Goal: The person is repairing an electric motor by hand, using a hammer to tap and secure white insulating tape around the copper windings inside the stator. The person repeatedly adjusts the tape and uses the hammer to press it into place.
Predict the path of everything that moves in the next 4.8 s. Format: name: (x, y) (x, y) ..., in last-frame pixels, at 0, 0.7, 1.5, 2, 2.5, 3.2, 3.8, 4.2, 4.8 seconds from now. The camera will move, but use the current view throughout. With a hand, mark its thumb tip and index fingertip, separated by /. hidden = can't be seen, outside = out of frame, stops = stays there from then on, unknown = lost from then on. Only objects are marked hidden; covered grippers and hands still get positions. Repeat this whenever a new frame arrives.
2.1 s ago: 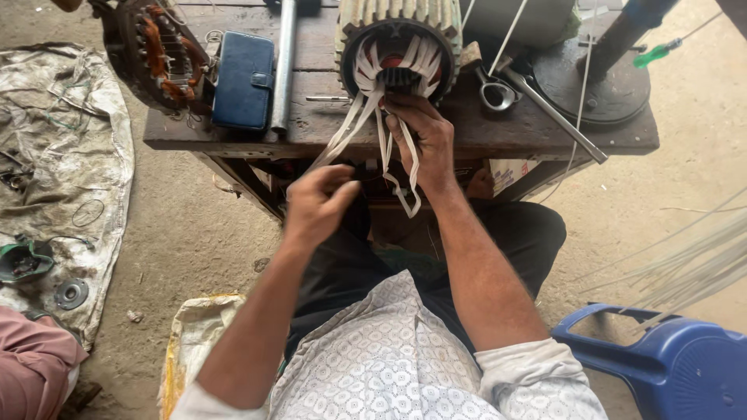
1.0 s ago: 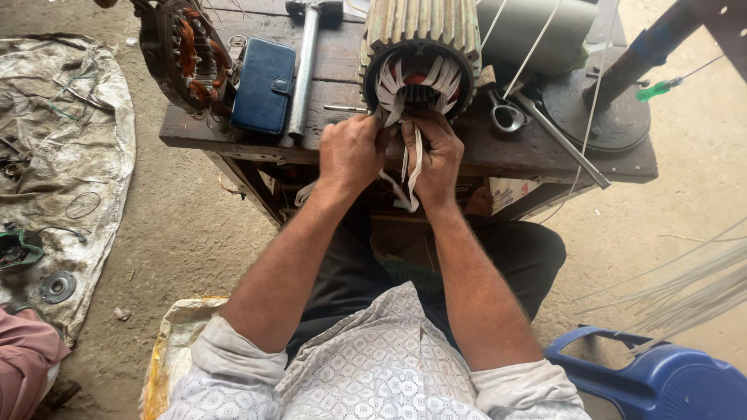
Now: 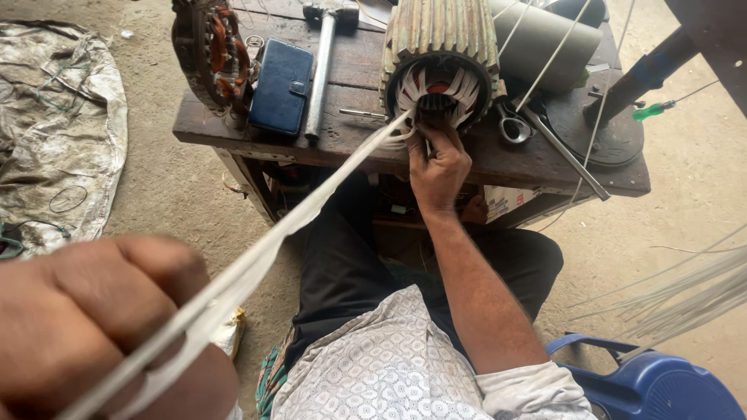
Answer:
white insulating tape strip: (298, 216) (359, 149) (371, 138) (359, 175) (393, 149) (382, 188) (391, 167) (390, 177) (375, 178)
left hand: (116, 394)/(132, 388) (396, 166)/(392, 138) (405, 169)/(388, 143) (324, 159)/(311, 157) (390, 130)/(396, 144) (373, 234)/(377, 241) (401, 208)/(393, 230) (391, 233)/(380, 254) (342, 211)/(353, 235)
right hand: (406, 129)/(417, 122) (413, 123)/(420, 132) (428, 119)/(424, 147) (416, 138)/(415, 131) (402, 143)/(414, 132) (394, 139)/(414, 121) (408, 131)/(422, 119) (402, 137)/(429, 113) (459, 153)/(469, 156)

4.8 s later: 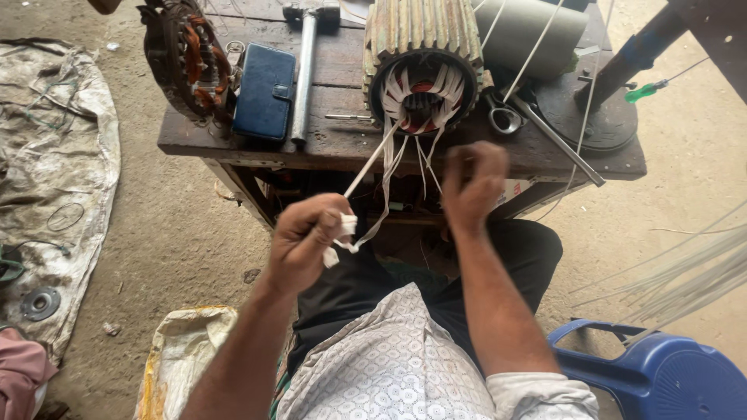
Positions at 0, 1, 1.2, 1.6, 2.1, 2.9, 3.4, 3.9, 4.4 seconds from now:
white insulating tape strip: (364, 181) (383, 167) (387, 164) (390, 159) (390, 155) (384, 153) (382, 152) (380, 157) (364, 164)
small red-tipped metal hammer: (553, 136) (467, 154) (424, 152) (429, 150) (452, 151) (416, 142) (424, 148) (413, 156) (413, 190)
left hand: (332, 217)/(345, 240) (373, 228)/(366, 254) (375, 226)/(367, 252) (377, 223)/(368, 253) (378, 221)/(368, 250) (374, 221)/(359, 250) (367, 221)/(358, 253) (375, 223)/(364, 253) (351, 217)/(349, 248)
right hand: (452, 147)/(462, 150) (451, 177)/(430, 188) (421, 166)/(408, 192) (418, 168)/(405, 192) (442, 177)/(418, 182) (413, 157)/(390, 180) (413, 177)/(390, 190) (406, 168)/(395, 198) (407, 196)/(424, 193)

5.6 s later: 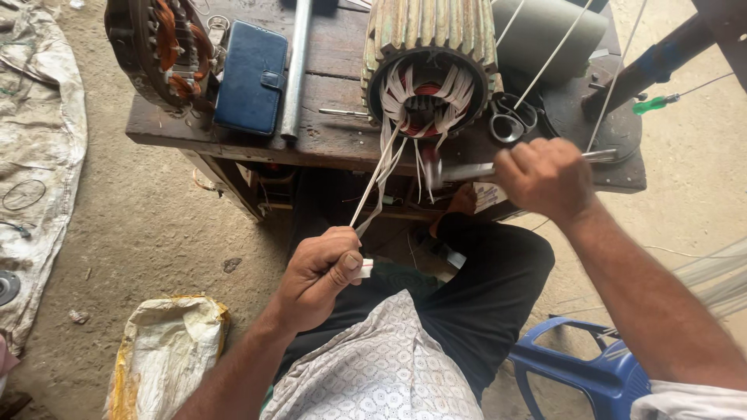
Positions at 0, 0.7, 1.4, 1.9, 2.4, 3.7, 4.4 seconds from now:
ribbed green motor stator: (430, 61) (430, 61) (430, 61) (430, 61) (430, 61) (433, 37) (435, 35)
white insulating tape strip: (371, 190) (370, 194) (369, 195) (371, 206) (372, 203) (369, 177) (428, 160)
small red-tipped metal hammer: (490, 170) (558, 128) (559, 111) stops
left hand: (355, 258)/(351, 282) (366, 263)/(355, 288) (371, 275)/(357, 293) (364, 282)/(356, 306) (342, 259)/(361, 264) (372, 141)/(359, 126) (393, 131)/(420, 148)
right hand: (484, 166)/(516, 168) (536, 128)/(566, 133) (398, 135)/(411, 117) (401, 130)/(413, 121) (394, 153)/(434, 145) (462, 100)/(537, 34) (457, 51)/(498, 5)

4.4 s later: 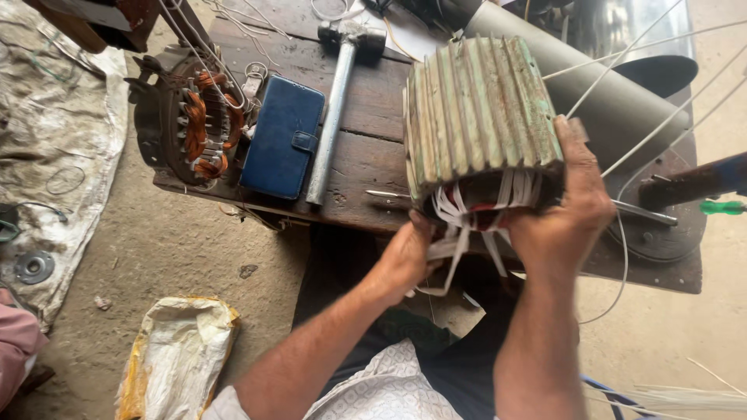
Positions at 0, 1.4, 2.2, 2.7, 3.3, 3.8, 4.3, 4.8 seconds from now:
ribbed green motor stator: (482, 126) (443, 159) (441, 207) stops
white insulating tape strip: (453, 251) (431, 285) (426, 352) (424, 351) (429, 338) (435, 339) (429, 329) (426, 331)
left hand: (417, 218)/(446, 227) (432, 299)/(438, 308) outside (338, 318)/(326, 305) (446, 239)/(430, 230) (450, 263)/(424, 264) (451, 242)/(443, 237) (451, 241)/(443, 229)
right hand: (505, 161)/(566, 123) (406, 190)/(372, 176) (418, 313)/(425, 295) (450, 313)/(444, 298) (453, 325)/(445, 311) (464, 319)/(456, 305) (453, 317)/(446, 303) (464, 318)/(458, 301)

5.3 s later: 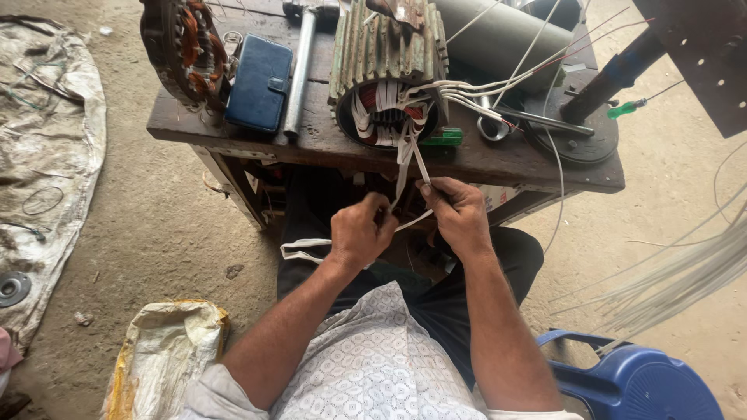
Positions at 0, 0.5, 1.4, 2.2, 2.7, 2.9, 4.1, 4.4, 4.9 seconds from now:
white insulating tape strip: (403, 192) (403, 198) (404, 180) (390, 199) (394, 204) (395, 208) (364, 192) (384, 201) (404, 166)
left hand: (391, 202)/(386, 194) (410, 137)/(410, 131) (404, 171)/(384, 145) (388, 181)/(367, 155) (410, 88)/(404, 60) (387, 118)/(382, 94) (225, 259)/(225, 254) (351, 182)/(348, 166) (353, 189)/(350, 181)
right hand: (422, 186)/(417, 181) (422, 191)/(417, 186) (424, 189)/(421, 183) (418, 193)/(415, 188) (419, 194)/(416, 191) (420, 194)/(417, 188) (415, 195)/(413, 190) (426, 193)/(423, 188) (433, 198)/(427, 193)

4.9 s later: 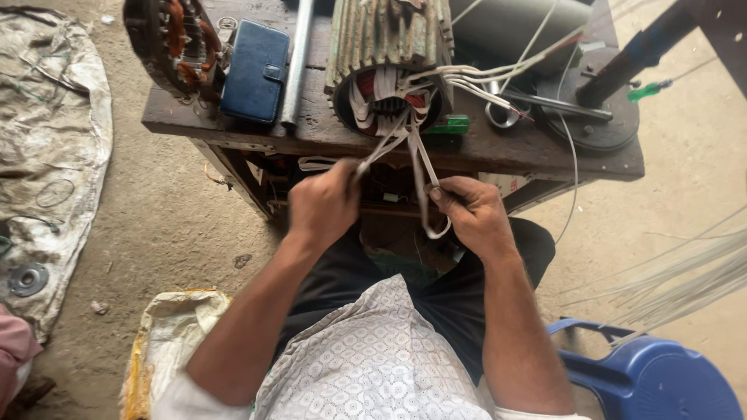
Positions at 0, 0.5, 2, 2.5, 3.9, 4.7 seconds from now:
white insulating tape strip: (403, 157) (345, 180) (393, 211) (388, 194) (330, 181) (342, 184)
left hand: (351, 181)/(348, 174) (281, 229)/(273, 219) (379, 287)/(381, 289) (421, 263)/(414, 267) (442, 200)/(417, 207) (438, 239)/(415, 248)
right hand: (433, 191)/(427, 186) (414, 197)/(415, 188) (410, 138)/(426, 137) (413, 146)/(401, 135) (389, 69)/(366, 45) (396, 79)/(354, 35)

